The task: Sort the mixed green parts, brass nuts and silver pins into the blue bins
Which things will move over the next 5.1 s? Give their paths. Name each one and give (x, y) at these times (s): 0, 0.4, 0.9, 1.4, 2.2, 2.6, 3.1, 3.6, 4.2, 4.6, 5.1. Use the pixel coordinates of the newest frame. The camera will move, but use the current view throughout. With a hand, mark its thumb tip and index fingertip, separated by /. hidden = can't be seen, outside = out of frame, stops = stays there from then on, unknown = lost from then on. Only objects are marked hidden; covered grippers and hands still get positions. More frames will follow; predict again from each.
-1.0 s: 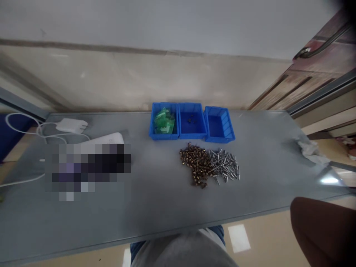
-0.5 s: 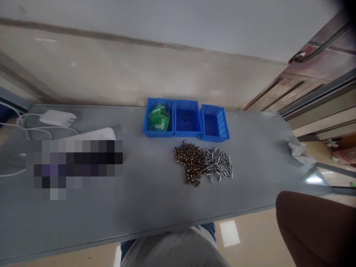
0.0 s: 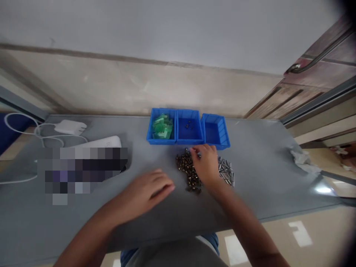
small brass nut: hidden hidden hidden hidden hidden hidden hidden (171, 165) (172, 164) (194, 143) hidden
left hand: (174, 180)/(172, 184) (174, 165)/(171, 173) (175, 170)/(176, 165) (171, 168)/(173, 166) (168, 169)/(171, 167) (163, 164)/(166, 163) (166, 167)/(169, 164) (170, 169)/(172, 166) (168, 169)/(169, 166) (164, 167)/(166, 163) (166, 168)/(169, 166)
right hand: (194, 150)/(195, 151) (187, 151)/(187, 151) (182, 164)/(178, 162) (178, 168)/(178, 163) (182, 166)/(183, 163) (187, 148)/(188, 144) (179, 157)/(178, 157) (173, 167)/(169, 163) (174, 168)/(172, 164) (196, 147)/(198, 140) (180, 166)/(179, 164)

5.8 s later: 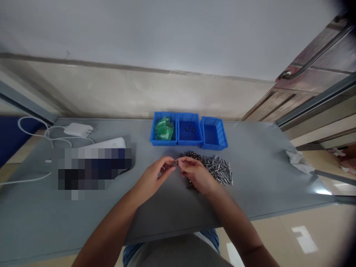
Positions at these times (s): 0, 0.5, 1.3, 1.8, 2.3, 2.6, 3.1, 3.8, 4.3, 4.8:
small brass nut: (176, 162) (174, 165) (173, 165) (198, 132) hidden hidden hidden hidden hidden hidden
small brass nut: hidden hidden hidden hidden hidden hidden (181, 157) (173, 165) stops
left hand: (173, 169)/(175, 162) (171, 168)/(173, 167) (170, 168)/(171, 167) (166, 167)/(169, 164) (167, 167)/(172, 165) (168, 167)/(172, 165) (168, 168)/(172, 165) (171, 169)/(172, 168) stops
right hand: (180, 163)/(177, 162) (176, 166)/(172, 167) (175, 169)/(173, 165) (199, 139)/(202, 132) (181, 159)/(181, 156) (183, 159)/(180, 157) (184, 158)/(181, 157) (174, 168)/(173, 164) (175, 168)/(173, 164) (172, 171)/(174, 167)

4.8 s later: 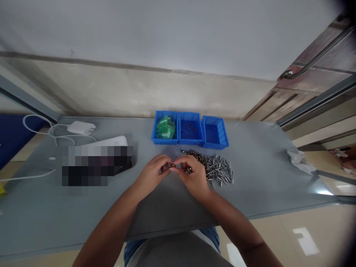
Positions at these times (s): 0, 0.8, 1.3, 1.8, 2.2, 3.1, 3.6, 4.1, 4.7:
small brass nut: (172, 165) (173, 162) (173, 162) (195, 129) hidden hidden hidden hidden hidden
right hand: (173, 169)/(175, 165) (177, 164)/(174, 164) (176, 166)/(175, 160) (197, 138)/(197, 131) (184, 153)/(184, 151) (176, 161)/(174, 160) stops

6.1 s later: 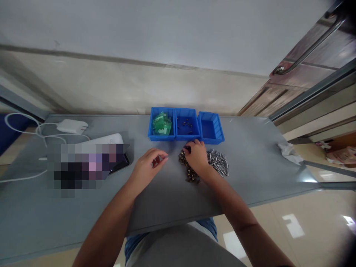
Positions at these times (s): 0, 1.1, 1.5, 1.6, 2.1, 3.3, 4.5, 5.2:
left hand: (166, 160)/(167, 158) (173, 165)/(173, 161) (171, 163)/(171, 162) (170, 163)/(171, 161) (169, 163)/(170, 161) (169, 162)/(169, 159) (167, 160)/(168, 158) (166, 159)/(168, 157)
right hand: (186, 149)/(185, 148) (174, 156)/(173, 157) (172, 157)/(171, 160) (173, 157)/(171, 161) (172, 163)/(170, 159) (174, 160)/(172, 156) (177, 159)/(175, 155) (182, 155)/(181, 154)

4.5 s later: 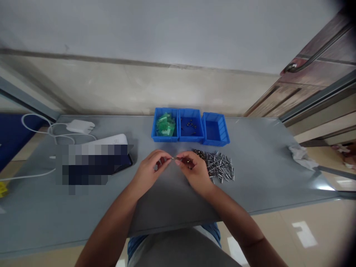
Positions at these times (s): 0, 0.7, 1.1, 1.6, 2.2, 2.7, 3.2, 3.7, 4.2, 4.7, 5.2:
left hand: (170, 162)/(171, 160) (169, 161)/(171, 159) (170, 162)/(172, 160) (170, 162)/(173, 161) (177, 167)/(176, 163) (175, 165)/(175, 163) (173, 166)/(173, 162) stops
right hand: (180, 161)/(179, 157) (186, 157)/(185, 155) (189, 158)/(186, 155) (190, 157)/(186, 157) (180, 162)/(179, 157) (178, 163)/(177, 159) (175, 167)/(174, 162) (175, 165)/(174, 165) (178, 163)/(176, 161) stops

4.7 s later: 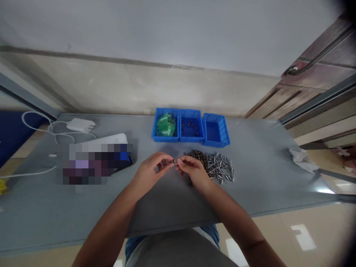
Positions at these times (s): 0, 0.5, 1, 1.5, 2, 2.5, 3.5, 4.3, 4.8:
right hand: (178, 161)/(176, 165) (178, 161)/(176, 163) (178, 164)/(176, 162) (196, 144)/(195, 141) (190, 155)/(188, 153) (176, 165)/(171, 162) (178, 162)/(177, 162) (177, 163)/(175, 166) (177, 164)/(176, 163)

